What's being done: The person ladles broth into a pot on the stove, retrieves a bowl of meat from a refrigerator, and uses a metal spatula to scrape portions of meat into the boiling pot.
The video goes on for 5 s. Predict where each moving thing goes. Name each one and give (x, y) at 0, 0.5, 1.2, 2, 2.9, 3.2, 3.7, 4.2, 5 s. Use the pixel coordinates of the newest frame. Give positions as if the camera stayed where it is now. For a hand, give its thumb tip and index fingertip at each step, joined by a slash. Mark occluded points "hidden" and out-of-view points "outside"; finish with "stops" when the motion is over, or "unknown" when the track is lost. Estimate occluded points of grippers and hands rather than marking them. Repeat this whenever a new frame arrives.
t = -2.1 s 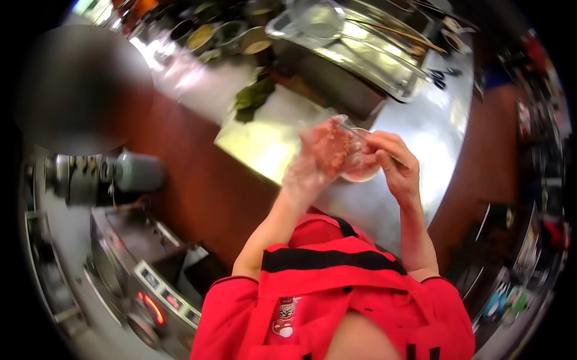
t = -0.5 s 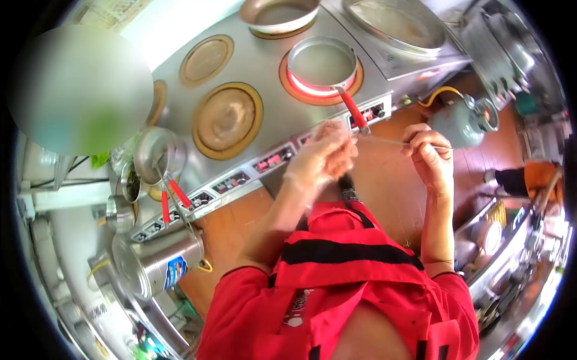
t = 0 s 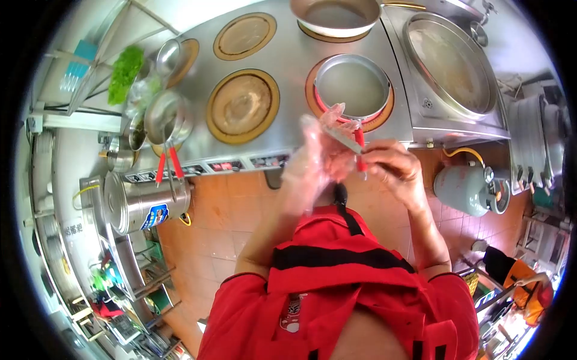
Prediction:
flat metal spatula: (353, 147) (367, 121) (377, 102) (377, 95) (380, 90) (387, 83) (377, 92) (374, 108) (379, 76)
lump of raw minced meat: (335, 155) (299, 136) (326, 104) (329, 97) (346, 110) (342, 107) (305, 105) (320, 92) (333, 85)
left hand: (310, 119)/(345, 115) (314, 119)/(307, 116) (334, 77)/(338, 87) (340, 73)/(346, 76) (361, 99)/(361, 95) (352, 88)/(356, 89) (301, 83)/(309, 85) (306, 70)/(315, 71) (320, 69)/(332, 67)
right hand: (369, 170)/(366, 159) (393, 143)/(386, 130) (391, 115)/(386, 108) (393, 106)/(386, 99) (395, 83)/(384, 84) (403, 79)/(394, 78) (380, 95)/(378, 90) (395, 113)/(384, 109) (392, 83)/(386, 74)

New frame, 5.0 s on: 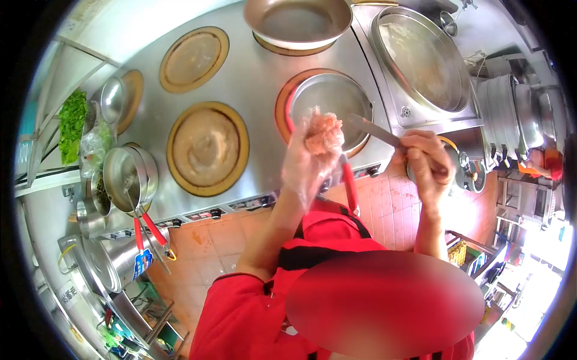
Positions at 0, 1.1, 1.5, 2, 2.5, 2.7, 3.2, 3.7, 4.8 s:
flat metal spatula: (392, 140) (364, 157) (381, 152) (398, 123) (363, 152) (387, 143) (394, 141) (365, 159) (409, 150)
lump of raw minced meat: (324, 135) (324, 146) (332, 148) (332, 155) (326, 146) (332, 153) (326, 160) (322, 162) (338, 166)
left hand: (304, 114)/(321, 111) (307, 120)/(327, 109) (316, 121)/(343, 101) (319, 133)/(345, 117) (312, 112)/(332, 114) (321, 120)/(337, 127) (342, 144)/(334, 143) (311, 117)/(336, 125) (355, 149)/(353, 142)
right hand: (406, 150)/(401, 139) (376, 171)/(373, 159) (391, 151)/(383, 146) (418, 118)/(407, 117) (375, 171)/(372, 159) (410, 137)/(395, 135) (418, 139)/(406, 136) (379, 175)/(375, 168) (433, 151)/(421, 150)

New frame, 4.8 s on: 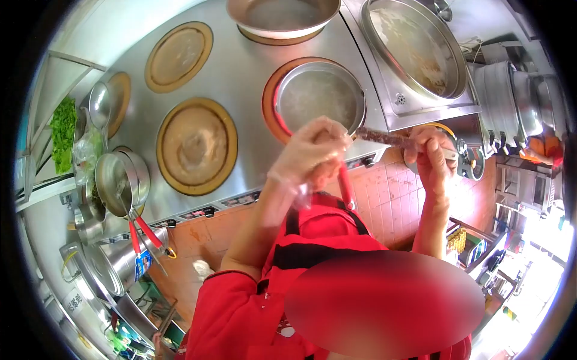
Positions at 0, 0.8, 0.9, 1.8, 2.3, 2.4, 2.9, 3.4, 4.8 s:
flat metal spatula: (404, 142) (360, 132) (357, 130) (347, 169) (365, 144) (386, 129) (350, 147) (378, 136) (352, 148)
lump of raw minced meat: (326, 162) (325, 164) (326, 161) (298, 144) (303, 155) (302, 150) (300, 152) (315, 161) (315, 173)
left hand: (345, 143)/(342, 136) (345, 145)/(343, 140) (344, 139)/(342, 136) (272, 115)/(292, 113) (302, 124)/(305, 125) (305, 124)/(302, 123) (294, 120)/(308, 108) (330, 147)/(320, 138) (329, 158)/(328, 147)
right hand: (430, 143)/(417, 143) (377, 114)/(365, 120) (378, 116)/(366, 120) (362, 171)/(350, 166) (388, 139)/(376, 138) (418, 127)/(404, 120) (370, 167)/(364, 158) (404, 138)/(392, 130) (368, 132)/(352, 137)

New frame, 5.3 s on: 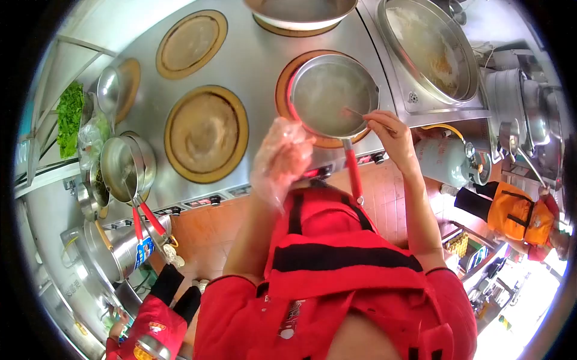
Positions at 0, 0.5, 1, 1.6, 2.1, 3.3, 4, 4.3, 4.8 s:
flat metal spatula: (368, 118) (387, 130) (338, 151) (379, 137) (382, 141) (401, 145) (378, 156) (403, 142) (388, 143)
lump of raw minced meat: (290, 157) (313, 161) (319, 153) (323, 143) (330, 153) (327, 159) (320, 163) (330, 163) (336, 168)
left hand: (281, 136)/(294, 127) (294, 127)/(320, 136) (300, 104)/(337, 100) (298, 100)/(334, 93) (316, 106)/(341, 128) (333, 125)/(336, 134) (325, 120)/(340, 120) (347, 140)/(342, 136) (354, 146)/(351, 146)
right hand: (373, 124)/(369, 117) (392, 124)/(381, 120) (352, 173)/(341, 162) (388, 137)/(380, 130) (403, 145)/(391, 139) (424, 161)/(417, 158) (396, 169)/(391, 165) (460, 141)/(429, 139) (411, 128)/(389, 135)

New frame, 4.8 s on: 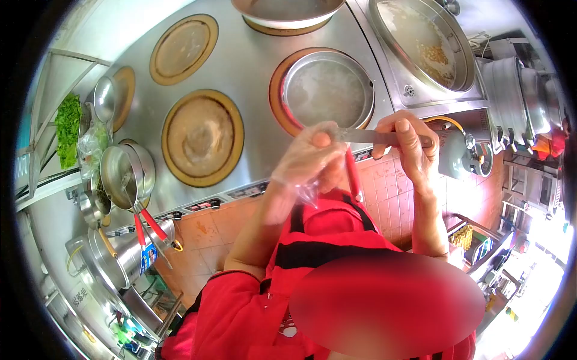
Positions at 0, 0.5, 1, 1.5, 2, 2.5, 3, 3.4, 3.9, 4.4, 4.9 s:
flat metal spatula: (379, 138) (376, 113) (367, 114) (361, 150) (391, 113) (354, 127) (307, 142) (305, 152) (318, 133) (351, 122) (323, 138)
lump of raw minced meat: (328, 166) (301, 153) (291, 144) (302, 153) (280, 148) (271, 172) (216, 148) (260, 152) (273, 143) (287, 150) (274, 146)
left hand: (346, 143)/(342, 143) (301, 118)/(301, 125) (272, 109)/(285, 112) (287, 118)/(306, 120) (268, 121)/(277, 115) (268, 144)/(283, 140) (196, 128)/(205, 125) (239, 120)/(261, 121) (259, 110)/(274, 109) (294, 127)/(296, 119) (266, 103)/(290, 104)
right hand: (402, 121)/(380, 130) (392, 106)/(381, 105) (378, 122)/(372, 114) (379, 146)/(369, 145) (417, 105)/(402, 107) (363, 110)/(355, 118) (321, 129)/(312, 129) (305, 149)/(302, 142) (344, 130)/(334, 126) (384, 115)/(368, 117) (339, 161)/(335, 149)

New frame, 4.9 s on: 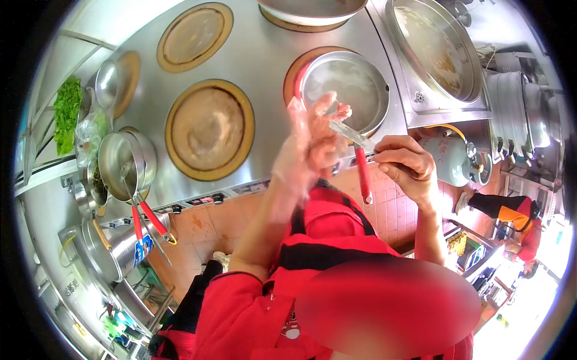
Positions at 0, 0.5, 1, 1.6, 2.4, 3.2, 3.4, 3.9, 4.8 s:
flat metal spatula: (368, 145) (385, 127) (411, 159) (397, 134) (381, 121) (387, 141) (413, 131) (382, 145) (394, 138)
lump of raw minced meat: (323, 150) (338, 154) (337, 155) (351, 157) (308, 141) (337, 151) (332, 147) (334, 140) (349, 155)
left hand: (319, 106)/(340, 110) (353, 139)/(341, 135) (348, 126)/(349, 127) (372, 141)/(366, 132) (291, 103)/(316, 111) (339, 115)/(342, 118) (343, 121)/(336, 121) (351, 107)/(350, 99) (371, 145)/(367, 126)
right hand: (380, 167)/(379, 157) (405, 134)/(399, 127) (422, 161)/(417, 156) (416, 125)/(403, 128) (390, 129)/(387, 123) (408, 138)/(399, 135) (442, 132)/(434, 126) (398, 171)/(397, 160) (414, 128)/(402, 131)

